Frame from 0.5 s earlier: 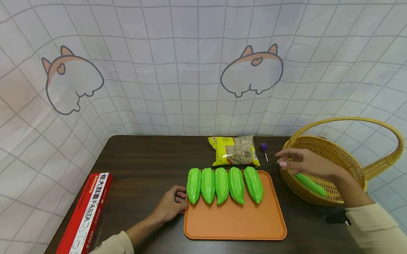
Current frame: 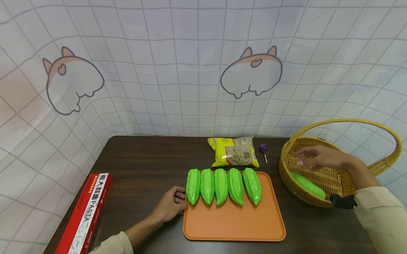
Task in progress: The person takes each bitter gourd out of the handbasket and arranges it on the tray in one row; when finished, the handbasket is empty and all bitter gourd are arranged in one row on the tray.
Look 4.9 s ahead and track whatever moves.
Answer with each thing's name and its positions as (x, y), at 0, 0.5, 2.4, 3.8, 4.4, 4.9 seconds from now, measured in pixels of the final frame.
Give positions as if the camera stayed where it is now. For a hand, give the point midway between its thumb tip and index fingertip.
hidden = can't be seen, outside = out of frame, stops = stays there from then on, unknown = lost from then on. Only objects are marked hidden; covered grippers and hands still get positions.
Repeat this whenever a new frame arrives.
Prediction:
green bitter gourd: (308, 186) (308, 186) (307, 183) (316, 171) (310, 175) (294, 180)
right hand: (293, 158) (291, 166) (290, 170) (306, 154) (303, 158) (292, 164)

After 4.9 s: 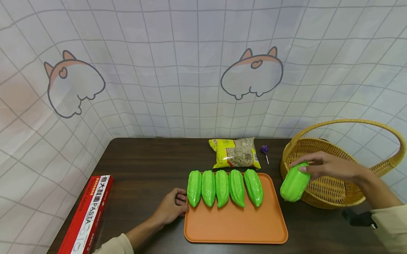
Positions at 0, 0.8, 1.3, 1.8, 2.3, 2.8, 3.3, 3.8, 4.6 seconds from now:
green bitter gourd: (296, 182) (275, 187) (269, 186) (267, 189) (266, 192) (269, 191) (269, 190) (273, 188) hidden
right hand: (293, 165) (277, 175) (272, 177) (267, 183) (267, 188) (268, 186) (269, 184) (271, 182) unknown

